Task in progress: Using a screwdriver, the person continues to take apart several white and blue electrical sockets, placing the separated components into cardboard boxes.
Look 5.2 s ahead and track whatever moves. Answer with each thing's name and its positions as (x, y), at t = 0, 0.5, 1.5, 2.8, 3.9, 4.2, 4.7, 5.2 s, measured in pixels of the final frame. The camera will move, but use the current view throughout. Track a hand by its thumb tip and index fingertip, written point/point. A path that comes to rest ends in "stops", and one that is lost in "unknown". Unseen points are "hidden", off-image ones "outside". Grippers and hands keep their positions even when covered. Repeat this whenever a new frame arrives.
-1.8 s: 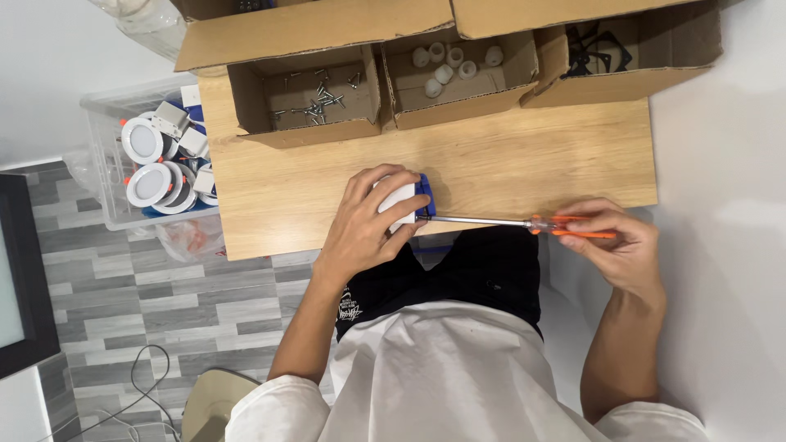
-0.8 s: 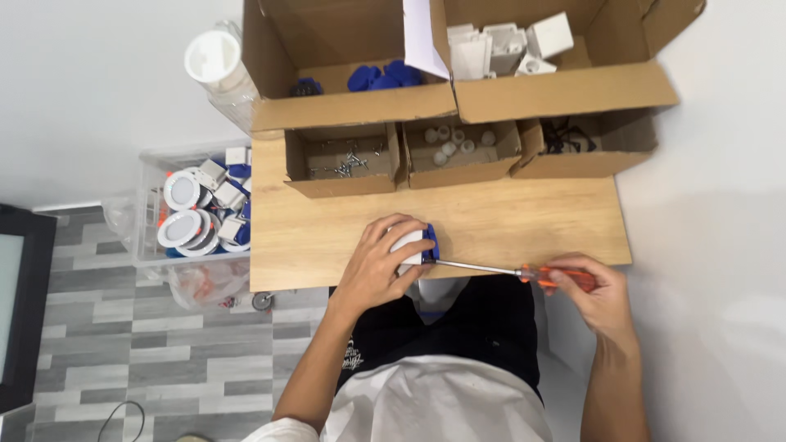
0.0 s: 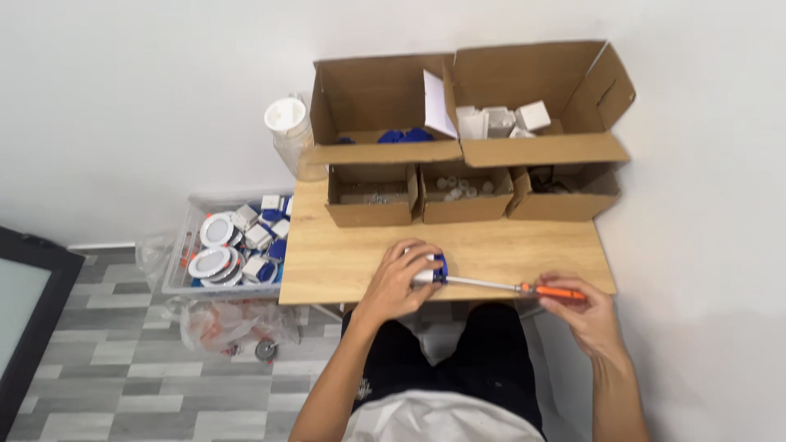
orange-handled screwdriver: (516, 287) (517, 286) (520, 286) (524, 281) (523, 279) (528, 281) (531, 281) (529, 262)
left hand: (441, 285)/(442, 266) (438, 284)/(440, 266) (437, 280)/(442, 267) (435, 278)/(440, 268) (432, 278)/(436, 268) (437, 277)/(438, 269) (439, 275)/(438, 277) (410, 235)/(416, 232)
right hand: (540, 301)/(547, 281) (540, 294)/(547, 278) (550, 283)/(548, 280) (551, 290)/(557, 277) (550, 287)/(559, 277) (557, 295)/(567, 289) (568, 298)/(581, 292) (556, 276)/(571, 262)

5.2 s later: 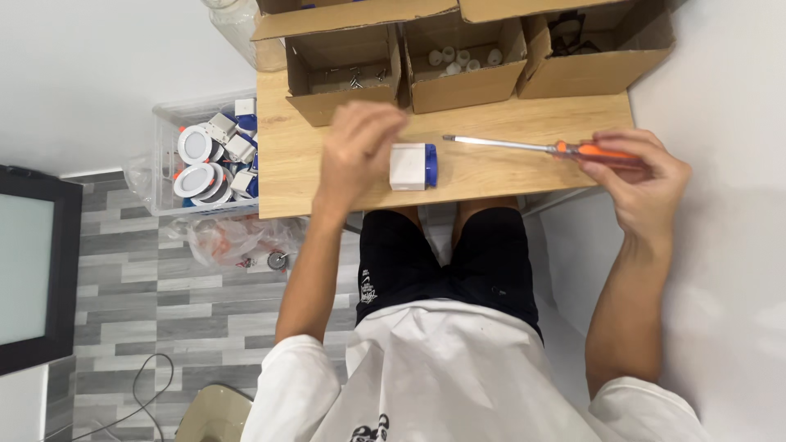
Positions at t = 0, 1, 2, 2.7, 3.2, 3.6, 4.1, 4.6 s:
orange-handled screwdriver: (547, 149) (517, 140) (515, 141) (512, 142) (510, 148) stops
blue socket with flip lid: (431, 166) (435, 163) (411, 176) (400, 167) (415, 233) (438, 251) (447, 263) (445, 255)
white socket housing: (408, 166) (411, 163) (413, 189) (411, 176) stops
left hand: (398, 126)/(403, 120) (435, 153)/(428, 121) (422, 198)/(419, 154) (420, 192)/(410, 164) (418, 267)/(391, 226) (437, 286)/(414, 245) (449, 291)/(429, 255) (453, 277)/(432, 254)
right hand: (579, 163)/(600, 144) (534, 157)/(543, 145) (539, 152)/(553, 138) (544, 150)/(557, 137) (510, 177)/(520, 170) (497, 206)/(498, 197) (460, 238)/(449, 231) (465, 237)/(455, 236)

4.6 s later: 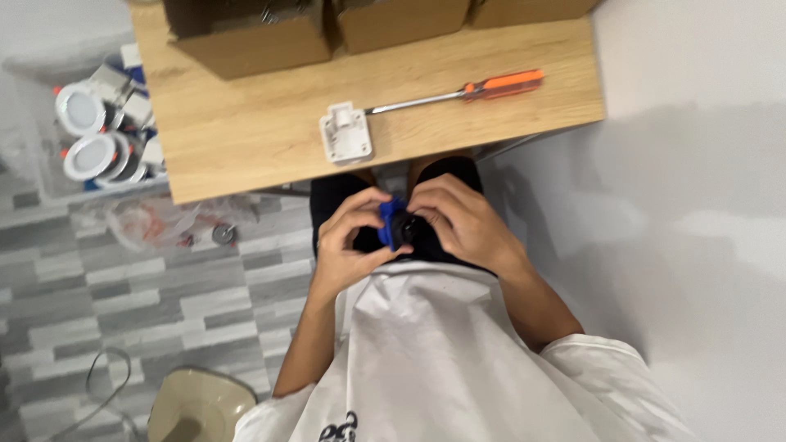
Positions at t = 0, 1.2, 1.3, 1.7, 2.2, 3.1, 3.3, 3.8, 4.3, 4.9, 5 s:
orange-handled screwdriver: (457, 93) (455, 95) (457, 97) (472, 110) (453, 209) (443, 239) (438, 242) (434, 254) stops
blue socket with flip lid: (398, 225) (361, 228) (363, 230) (364, 223) (373, 215) (379, 225) stops
left hand: (408, 250)/(382, 227) (329, 215)/(369, 204) (332, 216)/(373, 205) (333, 214)/(372, 197) (353, 211)/(369, 186) (367, 211)/(385, 206) (366, 209)/(381, 212) (365, 209)/(386, 217) stops
right hand: (417, 204)/(407, 205) (437, 109)/(437, 85) (435, 114)/(435, 91) (466, 117)/(455, 111) (460, 221)/(446, 208) (445, 242)/(427, 241) (439, 245)/(418, 243) (425, 255)/(408, 241) (430, 256)/(410, 249) (420, 261)/(405, 251) (416, 254)/(401, 244)

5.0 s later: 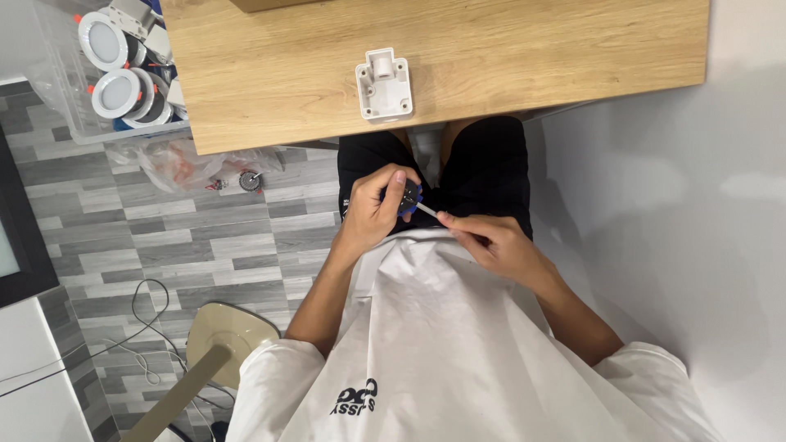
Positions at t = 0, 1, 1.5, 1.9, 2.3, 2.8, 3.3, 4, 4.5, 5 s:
orange-handled screwdriver: (462, 228) (462, 237) (481, 231) (541, 73) outside (497, 18) outside stops
blue socket with flip lid: (408, 196) (416, 199) (422, 204) (357, 82) hidden hidden hidden hidden outside hidden
left hand: (401, 171)/(420, 185) (404, 173)/(427, 183) (408, 185)/(434, 188) (389, 154)/outside unknown
right hand: (449, 227)/(434, 214) (456, 238)/(439, 229) (481, 234)/(459, 226) (514, 62)/(513, 60) (495, 12)/outside (462, 36)/(453, 19) unknown

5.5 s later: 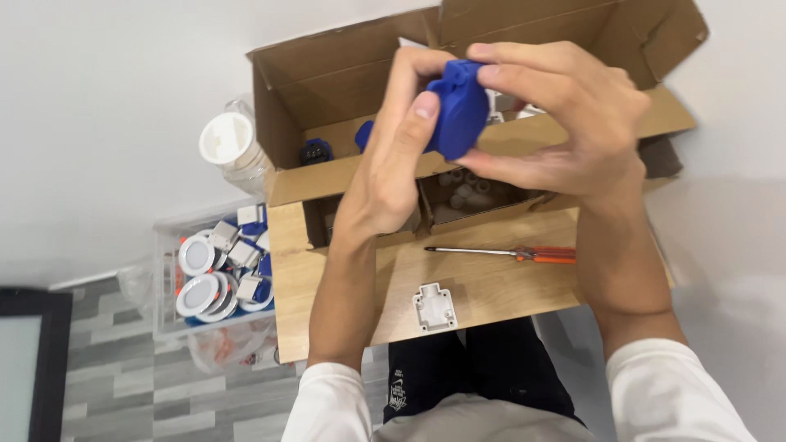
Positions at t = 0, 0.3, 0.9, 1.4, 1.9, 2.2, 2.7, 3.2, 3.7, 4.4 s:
blue socket with flip lid: (456, 110) (431, 75) (472, 92) (477, 90) (451, 96) (458, 99) (459, 107) (454, 108) (357, 107) hidden
left hand: (425, 96)/(461, 81) (443, 82)/(438, 40) (476, 101)/(482, 63) (475, 120)/(467, 52) (450, 124)/(438, 71) (457, 131)/(415, 36) (468, 138)/(452, 86) (467, 145)/(436, 56) (376, 120)/(360, 78) (355, 122)/(334, 92)
right hand: (441, 138)/(482, 73) (453, 132)/(473, 52) (473, 112)/(481, 46) (499, 104)/(493, 96) (481, 106)/(489, 44) (481, 105)/(503, 82) (486, 135)/(491, 48) (476, 102)/(483, 85) (429, 249)/(399, 205) (440, 328)/(421, 297)

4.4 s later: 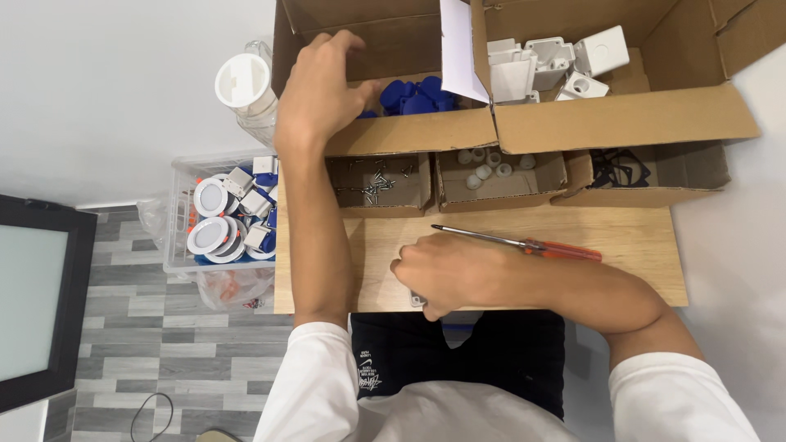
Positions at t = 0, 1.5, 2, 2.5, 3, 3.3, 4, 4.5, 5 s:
white socket housing: (420, 295) (480, 140) (494, 128) (489, 126) (486, 126) (494, 107) (498, 111) (481, 123) (486, 134)
left hand: (378, 85)/(360, 49) (441, 173)/(456, 82) (452, 190)/(443, 56) (451, 178)/(447, 66) (452, 176)/(448, 71) (452, 170)/(442, 84) (466, 229)/(448, 66) (471, 191)/(449, 53) (432, 167)/(475, 128)
right hand: (435, 310)/(421, 277) (469, 165)/(510, 79) (499, 144)/(520, 94) (501, 145)/(511, 96) (488, 146)/(511, 98) (491, 173)/(530, 89) (486, 183)/(563, 73) (503, 151)/(526, 137) (488, 203)/(550, 44)

